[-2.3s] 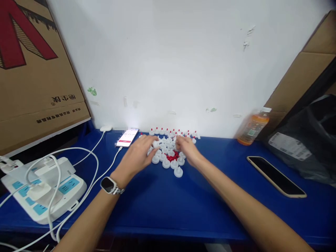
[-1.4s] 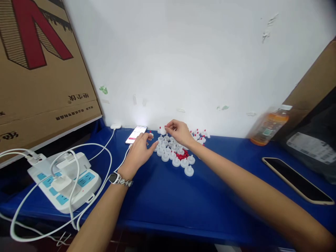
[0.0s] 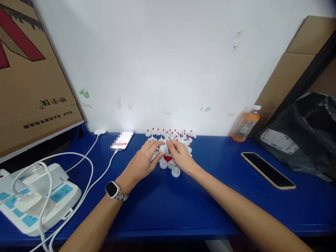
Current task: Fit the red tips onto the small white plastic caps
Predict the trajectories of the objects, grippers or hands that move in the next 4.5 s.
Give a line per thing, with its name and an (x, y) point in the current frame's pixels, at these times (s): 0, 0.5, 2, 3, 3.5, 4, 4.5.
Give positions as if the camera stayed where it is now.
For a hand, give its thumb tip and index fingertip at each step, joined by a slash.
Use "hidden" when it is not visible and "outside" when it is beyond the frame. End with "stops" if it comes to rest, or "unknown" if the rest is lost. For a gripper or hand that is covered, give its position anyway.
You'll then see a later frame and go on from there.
small white plastic cap: (163, 148) (165, 144) (182, 146) (182, 146) (176, 138) hidden hidden
left hand: (164, 152)/(166, 144) (161, 150)/(166, 141) (177, 146)/(177, 148) (177, 160)/(166, 163) (175, 156)/(166, 162) (175, 149)/(175, 143) (173, 150)/(177, 140)
right hand: (166, 139)/(171, 150) (169, 137)/(171, 150) (185, 144)/(183, 145) (186, 144)/(183, 142) (177, 135)/(177, 135) (177, 138)/(177, 142) (177, 136)/(182, 148)

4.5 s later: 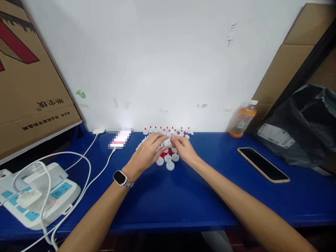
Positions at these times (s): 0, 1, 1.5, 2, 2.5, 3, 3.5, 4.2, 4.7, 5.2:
small white plastic cap: (167, 143) (161, 148) (155, 131) hidden hidden hidden hidden hidden hidden hidden
small white plastic cap: hidden hidden (148, 142) (151, 141) (162, 137) (151, 130) (145, 132) hidden hidden hidden
small white plastic cap: hidden hidden hidden hidden hidden hidden (138, 147) (158, 145) (158, 144) (149, 131)
left hand: (167, 149)/(172, 139) (157, 148)/(158, 140) (152, 146)/(153, 139) (154, 145)/(154, 138) (158, 148)/(156, 139) (151, 146)/(149, 146) (144, 144)/(142, 146) (163, 149)/(164, 143) (162, 148)/(162, 138) (147, 142)/(144, 136)
right hand: (172, 135)/(177, 146) (165, 148)/(166, 148) (158, 129)/(157, 130) (152, 127)/(159, 138) (165, 136)/(168, 140) (152, 128)/(152, 129) (143, 130)/(145, 129) (160, 143)/(165, 150) (165, 144)/(164, 145) (151, 128)/(151, 129)

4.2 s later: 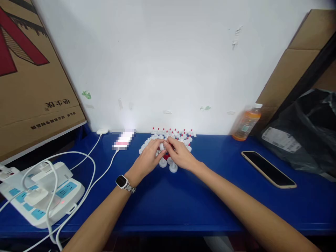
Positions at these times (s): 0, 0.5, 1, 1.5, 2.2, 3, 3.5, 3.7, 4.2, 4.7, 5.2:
small white plastic cap: (162, 146) (161, 145) (153, 132) (154, 130) hidden hidden hidden hidden hidden hidden hidden
small white plastic cap: hidden hidden hidden (143, 147) (154, 141) (153, 139) (168, 146) (181, 141) (188, 145) hidden hidden
left hand: (167, 150)/(168, 144) (166, 149)/(165, 139) (151, 143)/(147, 137) (149, 145)/(149, 146) (158, 145)/(155, 138) (150, 134)/(158, 144) (170, 149)/(169, 142) (183, 147)/(182, 137) (180, 144)/(183, 143) (174, 143)/(174, 136) (165, 140)/(165, 133)
right hand: (164, 144)/(169, 151) (168, 145)/(167, 146) (155, 129)/(154, 130) (152, 126)/(154, 126) (158, 137)/(159, 141) (173, 133)/(176, 144) (173, 142)/(171, 143) (184, 140)/(185, 141) (189, 143)/(191, 142) (173, 134)/(177, 141) (178, 138)/(179, 144)

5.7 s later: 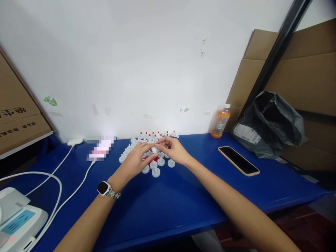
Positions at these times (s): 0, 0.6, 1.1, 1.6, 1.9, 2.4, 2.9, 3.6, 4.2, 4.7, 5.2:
small white plastic cap: (155, 149) (166, 144) (167, 140) hidden hidden hidden hidden hidden hidden hidden hidden
small white plastic cap: hidden hidden hidden (155, 149) (153, 147) (155, 148) (170, 145) (169, 148) (165, 141) hidden hidden
left hand: (157, 155)/(158, 147) (156, 147)/(157, 149) (156, 149)/(155, 146) (156, 154)/(159, 146) (153, 150)/(156, 144) (152, 153)/(155, 144) (157, 156)/(158, 145) (153, 154)/(154, 145) (155, 154)/(156, 149) (152, 147)/(155, 142) (155, 157)/(156, 146)
right hand: (157, 145)/(158, 144) (168, 146)/(170, 145) (168, 140)/(167, 139) (157, 142)/(162, 149) (159, 137)/(165, 149) (156, 143)/(155, 145) (172, 143)/(170, 143) (170, 146)/(170, 148) (165, 144)/(165, 140) (153, 150)/(150, 150) (156, 146)/(161, 155)

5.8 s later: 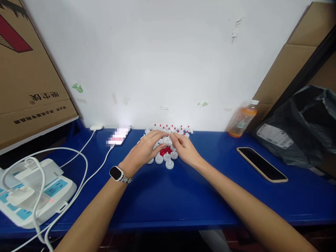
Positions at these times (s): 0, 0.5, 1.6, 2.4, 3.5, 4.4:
small white plastic cap: (167, 140) (168, 139) (161, 142) (162, 143) (185, 137) hidden
left hand: (167, 144)/(172, 136) (167, 144)/(172, 135) (165, 133)/(159, 150) (162, 134)/(164, 129) (176, 136)/(175, 140) (167, 139)/(170, 132)
right hand: (170, 135)/(175, 145) (172, 133)/(176, 145) (167, 138)/(172, 148) (166, 142)/(166, 144) (186, 135)/(186, 135) (168, 129)/(172, 139)

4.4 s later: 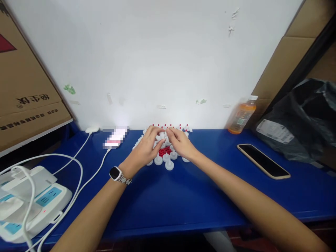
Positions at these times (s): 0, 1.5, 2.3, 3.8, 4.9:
small white plastic cap: (163, 137) (175, 132) hidden hidden hidden
small white plastic cap: hidden hidden (163, 142) (171, 132) (168, 129)
left hand: (165, 140)/(168, 132) (170, 144)/(169, 142) (167, 146)/(167, 141) (168, 146)/(163, 132) (164, 142)/(163, 134)
right hand: (166, 129)/(171, 140) (178, 136)/(177, 137) (165, 139)/(169, 145) (175, 129)/(175, 131) (168, 125)/(169, 128)

